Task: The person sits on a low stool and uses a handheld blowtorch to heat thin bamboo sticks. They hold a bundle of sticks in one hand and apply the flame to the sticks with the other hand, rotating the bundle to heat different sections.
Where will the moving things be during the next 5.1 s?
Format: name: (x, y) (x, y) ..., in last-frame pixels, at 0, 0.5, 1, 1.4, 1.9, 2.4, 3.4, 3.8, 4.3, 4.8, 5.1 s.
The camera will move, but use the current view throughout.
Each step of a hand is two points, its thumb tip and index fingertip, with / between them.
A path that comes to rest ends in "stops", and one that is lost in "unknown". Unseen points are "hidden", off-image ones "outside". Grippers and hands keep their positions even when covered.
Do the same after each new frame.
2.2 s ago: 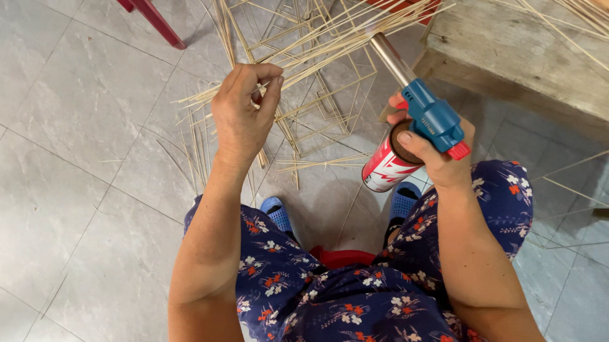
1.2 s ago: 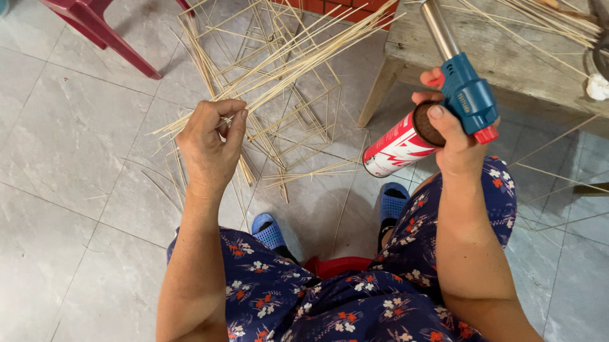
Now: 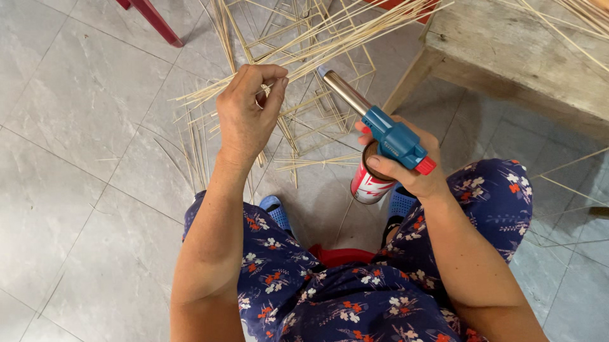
blue blowtorch with red and white gas canister: (386, 152) (387, 152) (439, 127) (483, 119) (463, 119) (410, 131) (420, 127) (388, 145) (390, 141) (421, 129) (387, 147)
thin bamboo stick: (303, 70) (302, 71) (300, 75) (298, 82) (241, 44) (324, 89) (308, 81) (258, 68) (260, 71) (261, 70) (266, 72)
left hand: (285, 79)/(281, 74) (283, 79)/(279, 75) (280, 84)/(278, 81) (278, 92)/(275, 87) (251, 73)/(254, 63) (359, 107)/(352, 101) (288, 77)/(298, 72) (241, 68)/(247, 67) (248, 72)/(252, 72) stops
right hand: (372, 160)/(370, 125) (374, 159)/(374, 123) (432, 124)/(438, 88) (482, 110)/(496, 72) (462, 116)/(467, 75) (405, 133)/(400, 92) (412, 125)/(422, 84) (374, 150)/(376, 109) (377, 147)/(377, 108) (408, 128)/(415, 91) (375, 152)/(375, 112)

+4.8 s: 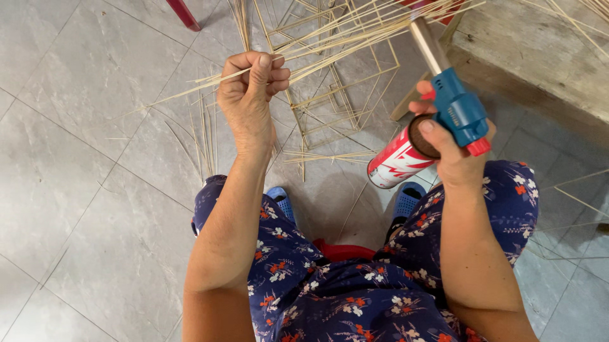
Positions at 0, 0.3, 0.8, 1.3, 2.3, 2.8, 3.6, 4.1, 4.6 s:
blue blowtorch with red and white gas canister: (438, 127) (402, 143) (415, 138) (416, 135) (448, 125) stops
left hand: (263, 58)/(265, 60) (267, 59)/(269, 60) (273, 61)/(273, 60) (277, 63)/(277, 64) (155, 171)/(149, 164) (206, 147)/(200, 144) (296, 39)/(288, 37) (290, 30)/(286, 32) (284, 31)/(282, 31)
right hand: (424, 125)/(434, 89) (389, 147)/(392, 107) (402, 141)/(407, 103) (403, 136)/(407, 101) (459, 116)/(448, 86) (448, 122)/(457, 82) (441, 125)/(453, 87) (441, 125)/(451, 87) (436, 122)/(447, 87)

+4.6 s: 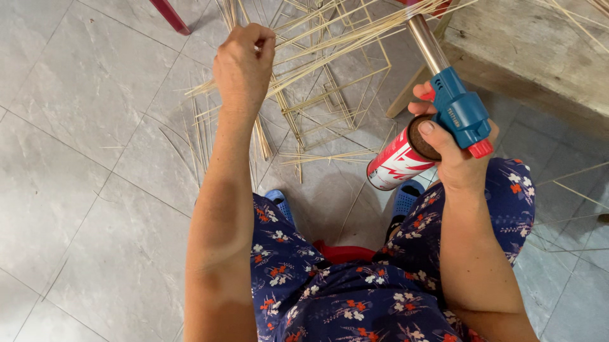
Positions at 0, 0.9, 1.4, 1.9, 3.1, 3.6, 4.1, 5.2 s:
blue blowtorch with red and white gas canister: (438, 129) (415, 139) (456, 125) (455, 127) (396, 142) (396, 143) (425, 129) (424, 137)
thin bamboo stick: (284, 36) (334, 43) (334, 46) (327, 51) (323, 49) (320, 50) (320, 55) (268, 65)
left hand: (270, 38)/(268, 38) (318, 49)/(318, 42) (311, 57)/(311, 48) (305, 59)/(304, 52) (300, 57)/(297, 53) (302, 59)/(299, 51) (305, 64)/(302, 56) (377, 102)/(373, 92)
right hand: (424, 126)/(435, 89) (399, 143)/(404, 104) (444, 124)/(454, 84) (442, 128)/(450, 89) (382, 145)/(384, 111) (382, 146)/(385, 112) (413, 129)/(420, 94) (418, 136)/(421, 93)

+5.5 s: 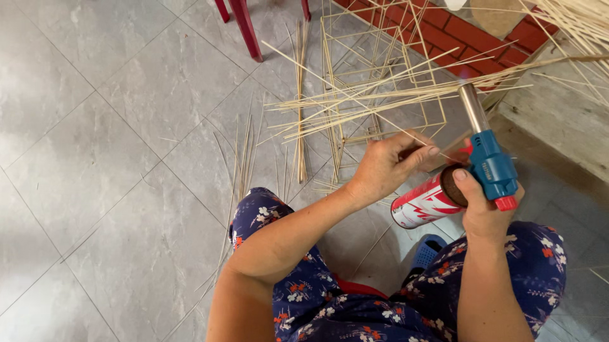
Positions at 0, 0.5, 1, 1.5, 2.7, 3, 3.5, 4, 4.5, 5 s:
blue blowtorch with red and white gas canister: (470, 181) (480, 178) (494, 182) (432, 191) (435, 191) (457, 183) (488, 180) (481, 180) (480, 181) (486, 184)
thin bamboo stick: (381, 116) (455, 157) (402, 122) (386, 95) (388, 97) (386, 97) (240, 98) (233, 193) hidden hidden
left hand: (432, 153)/(431, 152) (445, 178)/(460, 164) (394, 133)/(401, 125) (369, 101)/(369, 92) (368, 103)/(371, 95) (368, 104)/(371, 97) (225, 76)/(234, 81) (239, 187)/(242, 184) (213, 115)/(213, 109) (332, 91)/(323, 84)
right hand: (458, 171)/(471, 151) (465, 161)/(483, 146) (484, 173)/(506, 148) (417, 192)/(425, 169) (421, 195)/(425, 172) (444, 179)/(454, 154) (482, 175)/(499, 142) (491, 174)/(484, 163) (474, 176)/(494, 144) (473, 180)/(489, 150)

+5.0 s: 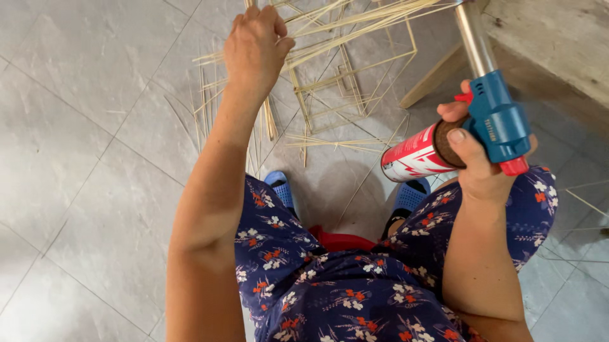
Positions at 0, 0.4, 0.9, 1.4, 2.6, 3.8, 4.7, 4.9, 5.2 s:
blue blowtorch with red and white gas canister: (468, 135) (464, 135) (461, 136) (419, 148) (501, 123) (436, 140) (504, 124) (486, 127) (417, 150)
thin bamboo stick: (301, 30) (301, 33) (292, 4) (344, 37) (349, 47) (350, 47) (350, 55) (348, 53) (349, 48)
left hand: (288, 43)/(277, 36) (286, 39)/(275, 37) (278, 15)/(273, 11) (327, 46)/(322, 40) (326, 60)/(325, 51) (327, 61)/(327, 48) (325, 70)/(326, 57) (325, 67)/(325, 54) (326, 63)/(326, 49)
right hand: (454, 132)/(471, 95) (452, 132)/(464, 102) (448, 131)/(461, 98) (400, 150)/(407, 120) (492, 113)/(514, 76) (420, 139)/(429, 109) (499, 114)/(523, 79) (471, 122)/(489, 86) (401, 155)/(407, 126)

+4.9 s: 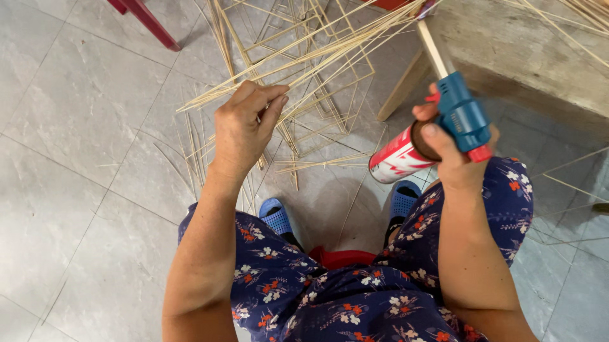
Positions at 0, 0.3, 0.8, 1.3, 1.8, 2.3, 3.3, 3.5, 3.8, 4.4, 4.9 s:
blue blowtorch with red and white gas canister: (442, 131) (384, 161) (422, 146) (418, 150) (414, 144) (429, 130) (437, 129) (445, 134) (416, 142) (401, 150) (434, 131)
thin bamboo stick: (304, 83) (305, 79) (242, 50) (297, 113) (325, 126) (348, 123) (361, 135) (338, 105) (294, 85) (300, 88) (304, 96)
left hand: (286, 98)/(284, 87) (286, 94)/(284, 82) (241, 76)/(233, 69) (342, 120)/(335, 111) (342, 116)/(347, 120) (289, 105)/(246, 85) (346, 144)/(346, 136) (321, 120)/(320, 114) (277, 99)/(275, 91) (281, 103)/(281, 94) (288, 112)/(287, 101)
right hand: (427, 128)/(437, 94) (370, 167)/(371, 140) (413, 144)/(413, 108) (418, 152)/(406, 112) (403, 139)/(408, 107) (418, 121)/(427, 93) (426, 116)/(439, 89) (437, 122)/(451, 91) (401, 140)/(405, 107) (386, 150)/(387, 117) (425, 124)/(435, 89)

